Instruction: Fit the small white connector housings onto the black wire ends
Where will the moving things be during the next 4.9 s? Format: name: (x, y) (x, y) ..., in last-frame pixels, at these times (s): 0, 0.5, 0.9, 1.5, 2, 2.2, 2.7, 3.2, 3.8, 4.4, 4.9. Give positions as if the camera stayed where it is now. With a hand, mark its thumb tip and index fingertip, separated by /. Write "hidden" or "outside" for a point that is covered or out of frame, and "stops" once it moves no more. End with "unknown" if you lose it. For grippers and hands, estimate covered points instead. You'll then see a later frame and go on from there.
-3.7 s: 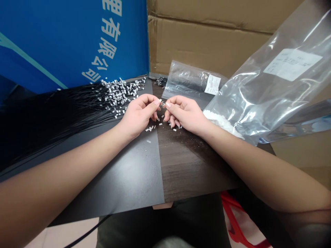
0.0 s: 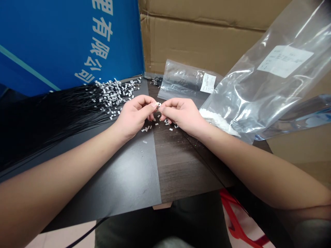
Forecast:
thin black wire: (200, 156) (204, 153) (204, 152) (205, 151) (205, 151) (205, 151) (206, 151) (206, 150) (203, 151) (198, 152) (198, 151)
right hand: (158, 110)/(160, 112) (158, 109)/(160, 112) (159, 109)/(161, 113) (159, 110)/(160, 113) (160, 109)/(161, 112) (159, 109)/(160, 113) (159, 110)/(160, 113) (159, 110)/(160, 113) (161, 111)/(161, 114) (162, 115)/(160, 117) (162, 115)/(160, 117)

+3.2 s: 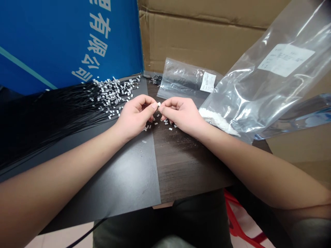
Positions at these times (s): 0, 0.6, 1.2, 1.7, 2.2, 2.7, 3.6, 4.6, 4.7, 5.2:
thin black wire: (206, 150) (202, 150) (197, 152) (198, 151) (199, 151) (202, 150) (204, 149) stops
left hand: (163, 106)/(156, 108) (159, 108)/(155, 110) (159, 111)/(156, 112) (158, 111)/(155, 112) (158, 111)/(155, 112) (159, 109)/(155, 111) (159, 109)/(156, 111) (161, 107)/(157, 110) stops

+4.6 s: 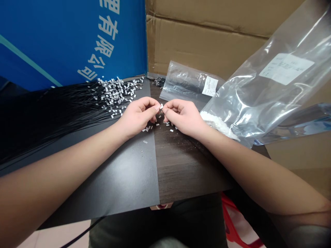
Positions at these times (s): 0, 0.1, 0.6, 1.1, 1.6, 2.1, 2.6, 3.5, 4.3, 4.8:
right hand: (163, 113)/(163, 114) (163, 113)/(163, 114) (162, 112)/(162, 115) (162, 111)/(163, 114) (161, 110)/(163, 115) (161, 109)/(162, 115) (162, 109)/(161, 111) (163, 116)/(163, 116) (161, 109)/(164, 111) (162, 103)/(162, 102)

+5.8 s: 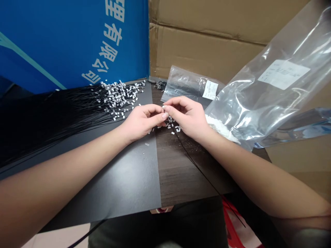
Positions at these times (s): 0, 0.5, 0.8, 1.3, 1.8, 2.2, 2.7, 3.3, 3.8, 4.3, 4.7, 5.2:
thin black wire: (193, 163) (176, 166) (168, 165) (169, 166) (165, 166) (163, 167) (156, 166) stops
left hand: (172, 116)/(167, 118) (167, 117)/(163, 121) (167, 116)/(163, 121) (168, 114)/(164, 117) (167, 114)/(164, 118) (166, 114)/(163, 118) (165, 114)/(162, 118) stops
right hand: (164, 109)/(165, 108) (166, 109)/(165, 112) (166, 111)/(168, 114) (168, 110)/(170, 113) (168, 111)/(170, 114) (167, 111)/(169, 114) stops

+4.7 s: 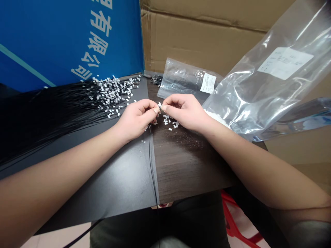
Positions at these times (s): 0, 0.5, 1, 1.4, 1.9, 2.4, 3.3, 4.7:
right hand: (163, 109)/(164, 112) (161, 107)/(163, 110) (161, 107)/(162, 110) (162, 106)/(164, 109) (161, 109)/(163, 111) (161, 108)/(164, 110) (163, 111)/(164, 114) (162, 108)/(156, 109)

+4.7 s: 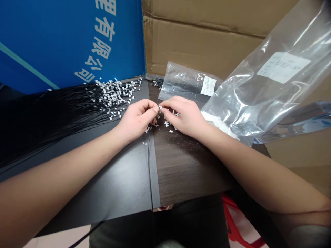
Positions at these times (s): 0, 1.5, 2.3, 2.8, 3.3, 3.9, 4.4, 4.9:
thin black wire: (149, 165) (151, 167) (156, 169) (157, 170) (158, 169) (158, 164) (161, 164) (169, 165)
left hand: (159, 110)/(157, 114) (158, 111)/(157, 115) (161, 110)/(158, 114) (159, 111)/(158, 114) (166, 109)/(158, 110) (162, 104)/(155, 109) (164, 108)/(158, 110) (163, 109)/(160, 112)

